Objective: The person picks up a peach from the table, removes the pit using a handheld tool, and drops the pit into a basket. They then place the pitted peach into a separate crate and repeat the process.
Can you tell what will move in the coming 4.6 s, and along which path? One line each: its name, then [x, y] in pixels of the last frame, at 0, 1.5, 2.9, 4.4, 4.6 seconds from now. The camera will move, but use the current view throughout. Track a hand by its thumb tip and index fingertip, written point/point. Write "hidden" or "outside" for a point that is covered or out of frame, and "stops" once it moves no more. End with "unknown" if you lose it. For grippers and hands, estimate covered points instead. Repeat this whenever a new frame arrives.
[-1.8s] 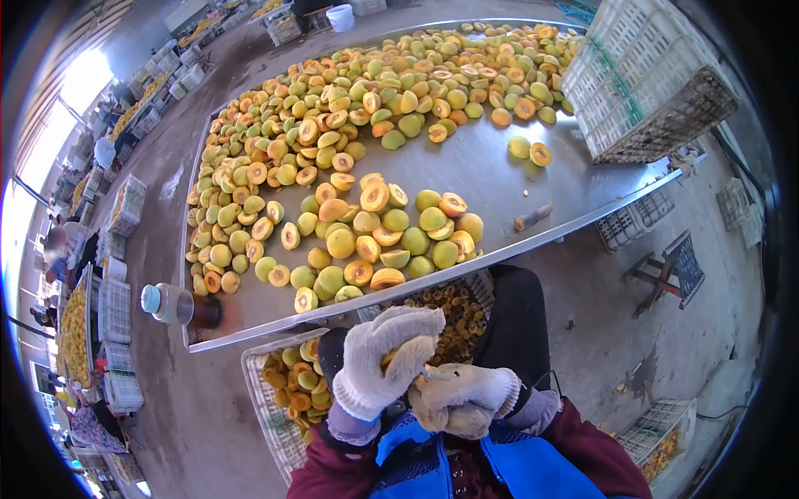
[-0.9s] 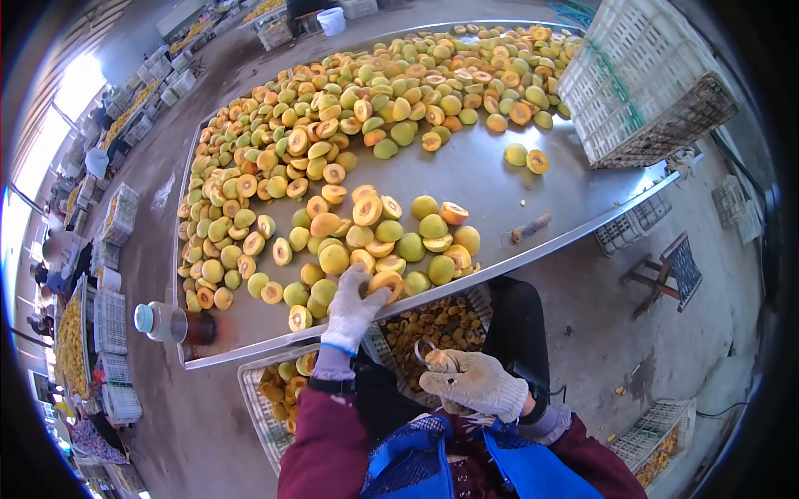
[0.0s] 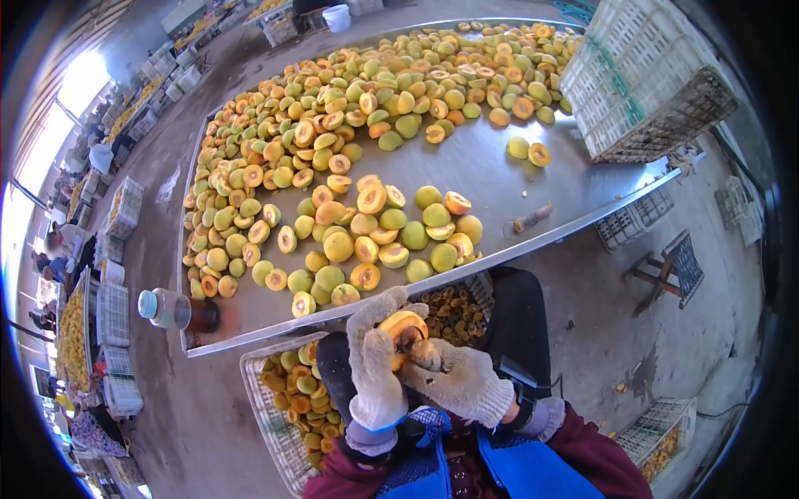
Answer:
wooden-handled pitting tool: [422, 351] hidden [418, 381] [455, 348] [459, 328]
orange peach half: [402, 334] [426, 343] [410, 378] [375, 354] [288, 374]
left hand: [377, 336]/[389, 299] [449, 339]/[460, 319] [409, 350]/[432, 324] [346, 330]/[372, 321] [277, 362]/[283, 351]
right hand: [403, 369]/[420, 357] [428, 387]/[435, 408] [423, 425]/[427, 427] [449, 380]/[447, 400] [453, 357]/[459, 376]

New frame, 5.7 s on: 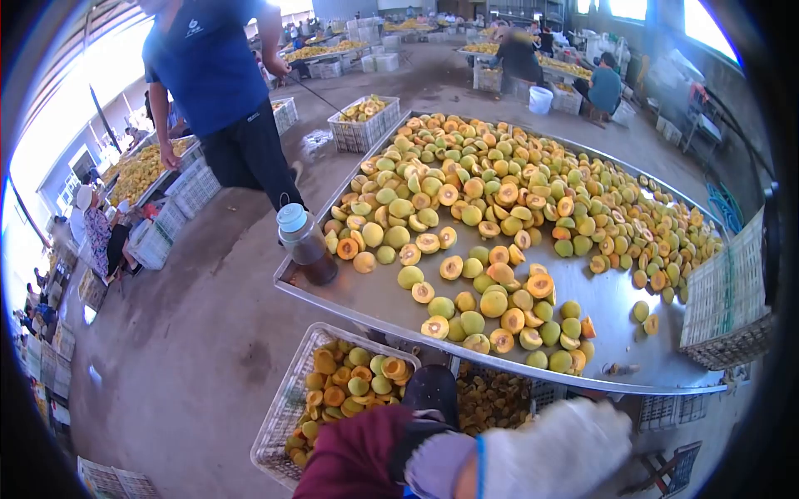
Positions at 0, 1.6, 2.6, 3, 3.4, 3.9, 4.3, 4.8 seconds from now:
wooden-handled pitting tool: hidden [526, 413] [566, 388] [565, 383] [536, 414] [527, 420] [543, 426] [551, 445]
green-skinned peach half: [536, 361] [536, 361] [535, 342] [541, 388] [510, 380] [524, 406] [542, 409] [539, 424]
left hand: [583, 471]/[591, 450] outside [545, 355]/[541, 327] [547, 385]/[548, 361] [526, 375]/[524, 357] [525, 379]/[543, 382] [561, 399]/[565, 380] [570, 414]/[580, 391]
right hand: [522, 430]/[513, 441] [518, 427]/[510, 446] [549, 403]/[544, 402] [548, 400]/[548, 389] [526, 425]/[532, 413] [513, 436]/[528, 423] [531, 442]/[522, 447] [533, 451]/[525, 463]

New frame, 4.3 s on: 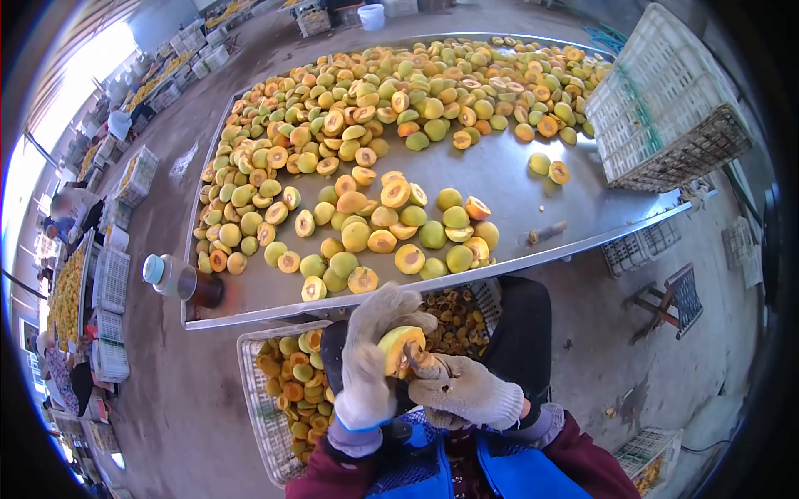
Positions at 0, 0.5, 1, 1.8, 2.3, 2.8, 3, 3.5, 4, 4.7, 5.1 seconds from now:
wooden-handled pitting tool: [423, 362] [448, 379] [450, 361] [440, 369] [438, 364] [439, 343] [426, 341] [450, 313] [440, 335] [443, 357] [446, 359]
green-skinned peach half: [401, 348] [416, 362] [430, 332] [440, 353] [436, 349] hidden hidden hidden hidden hidden hidden
yellow-green peach half: [409, 258] [409, 258] [409, 258] [409, 258] [409, 258] [409, 258] [409, 258] [430, 289] [421, 321] [434, 330] [442, 338]
left hand: [387, 342]/[413, 304] [440, 343]/[434, 313] [444, 326]/[445, 299] [440, 341]/[458, 334] [416, 323]/[449, 321] [301, 328]/[293, 322] [390, 276]/[372, 258] [432, 276]/[433, 268] [398, 303]/[422, 290] [412, 314]/[423, 300] [459, 353]/[454, 311]
right hand: [410, 388]/[413, 392] [421, 397]/[428, 408] [425, 371]/[437, 388] [432, 396]/[430, 408] [432, 395]/[424, 408] [433, 379]/[441, 389] [419, 372]/[426, 379] [435, 333]/[438, 338] [424, 355]/[432, 345] [423, 376]/[429, 378] [441, 403]/[448, 412]

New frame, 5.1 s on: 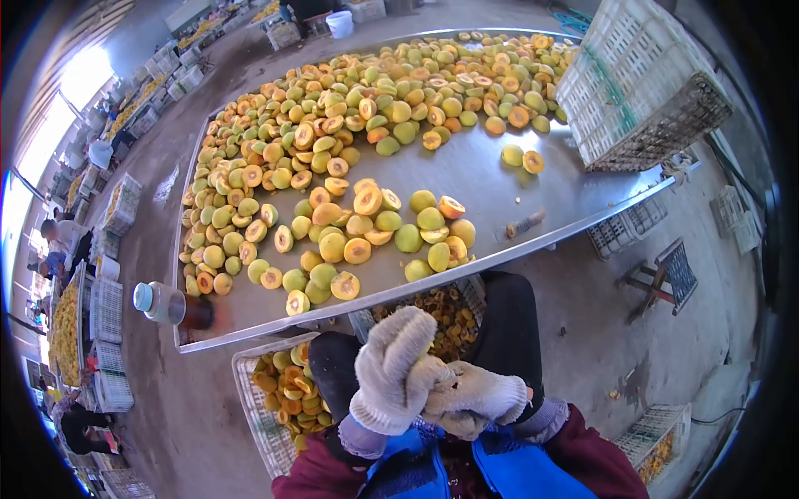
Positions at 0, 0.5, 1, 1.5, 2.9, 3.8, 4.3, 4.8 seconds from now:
wooden-handled pitting tool: [425, 363] [429, 365] [436, 371] [443, 376] [412, 347] [404, 346] [409, 359] [424, 369]
yellow-green peach half: [413, 343] [424, 351] [434, 355] [446, 358] hidden hidden hidden hidden
yellow peach half: [345, 286] [345, 286] [345, 286] [345, 286] [328, 268] [378, 333] [385, 347] [417, 346]
left hand: [432, 356]/[420, 316] [430, 336]/[428, 316] [438, 357]/[451, 327] [450, 341]/[462, 324] [344, 271]/[330, 265] [350, 323]/[375, 293] [348, 320]/[391, 317] [408, 319]/[423, 328]
right hand: [420, 407]/[430, 415] [410, 397]/[419, 403] [424, 410]/[432, 417] [438, 408]/[432, 413] [402, 368]/[411, 372] [392, 372]/[410, 353] [397, 384]/[418, 361] [406, 398]/[415, 398]

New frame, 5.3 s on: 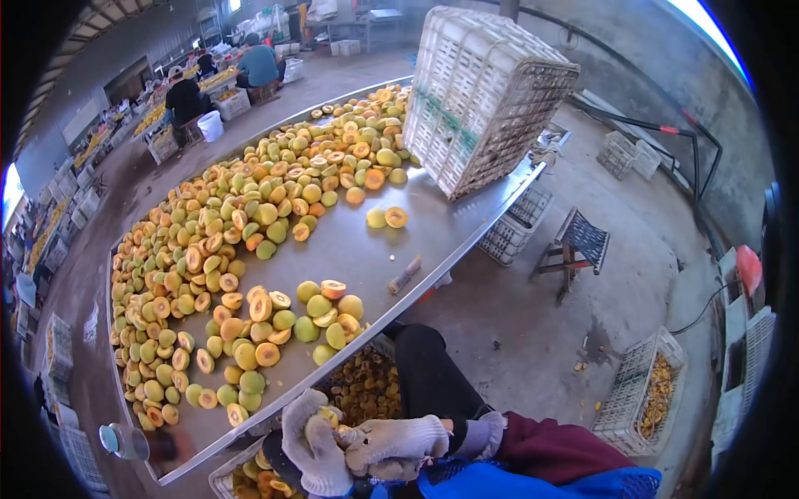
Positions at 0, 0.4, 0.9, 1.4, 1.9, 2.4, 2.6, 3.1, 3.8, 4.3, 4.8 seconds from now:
wooden-handled pitting tool: [346, 434] [352, 430] [349, 430] [346, 431] [342, 436] [333, 434] [327, 436] [350, 392] [316, 424] [311, 419] [317, 427]
yellow peach half: [328, 417] [340, 415] [334, 416] [329, 417] [298, 407] [302, 426] [309, 428] [307, 458] hidden hidden hidden
green-skinned peach half: [252, 382] [252, 382] [252, 382] [252, 382] [252, 382] [252, 382] [252, 382] [252, 382] [248, 384] [278, 412] [285, 417]
left hand: [311, 416]/[309, 394] [327, 397]/[324, 386] [354, 413]/[340, 390] [289, 409]/[325, 397] [266, 400]/[286, 377] [314, 430]/[286, 403] [320, 434]/[298, 406] [317, 456]/[291, 433] [263, 391]/[244, 373] [257, 399]/[273, 390] [265, 427]/[279, 400]
right hand: [347, 463]/[360, 466] [353, 463]/[364, 469] [360, 466]/[362, 468] [358, 463]/[352, 465] [353, 472]/[363, 473] [337, 451]/[335, 427] [334, 450]/[334, 428] [366, 401]/[367, 393] [321, 442]/[316, 417] [313, 438]/[315, 419] [314, 450]/[325, 434]

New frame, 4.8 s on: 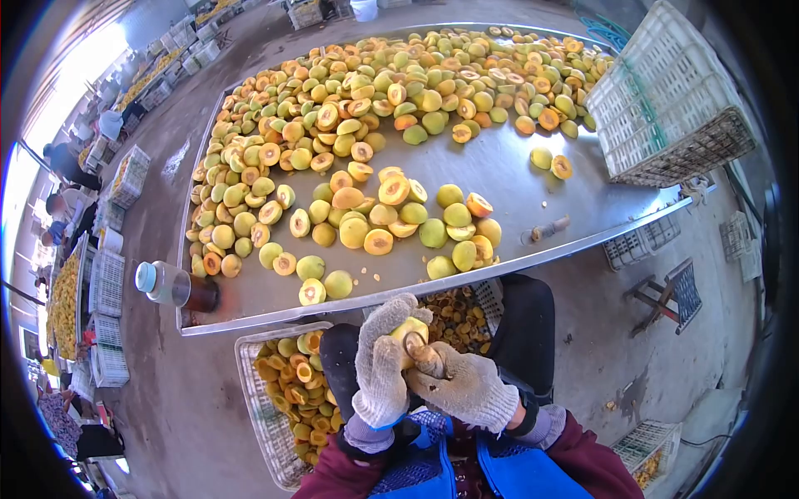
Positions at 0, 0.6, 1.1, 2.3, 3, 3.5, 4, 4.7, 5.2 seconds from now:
wooden-handled pitting tool: [423, 353] [445, 382] [463, 347] [413, 355] [428, 374] [433, 380] [438, 387] [437, 385] [435, 375]
pale yellow peach half: [312, 292] [312, 292] [312, 292] [394, 341] [417, 354] [418, 358] [418, 361] [431, 358] [440, 356]
left hand: [382, 341]/[407, 310] [450, 354]/[457, 334] [326, 342]/[315, 329] [359, 324]/[391, 301] [419, 361]/[415, 324] [460, 358]/[469, 326] [449, 358]/[462, 340] [451, 353]/[456, 332] [423, 330]/[450, 329]
right hand: [409, 379]/[426, 363] [450, 406]/[435, 415] [455, 384]/[456, 384] [404, 378]/[421, 361] [412, 401]/[418, 403] [438, 413]/[448, 423] [442, 421]/[444, 433] [432, 410]/[427, 423] [428, 412]/[419, 423]

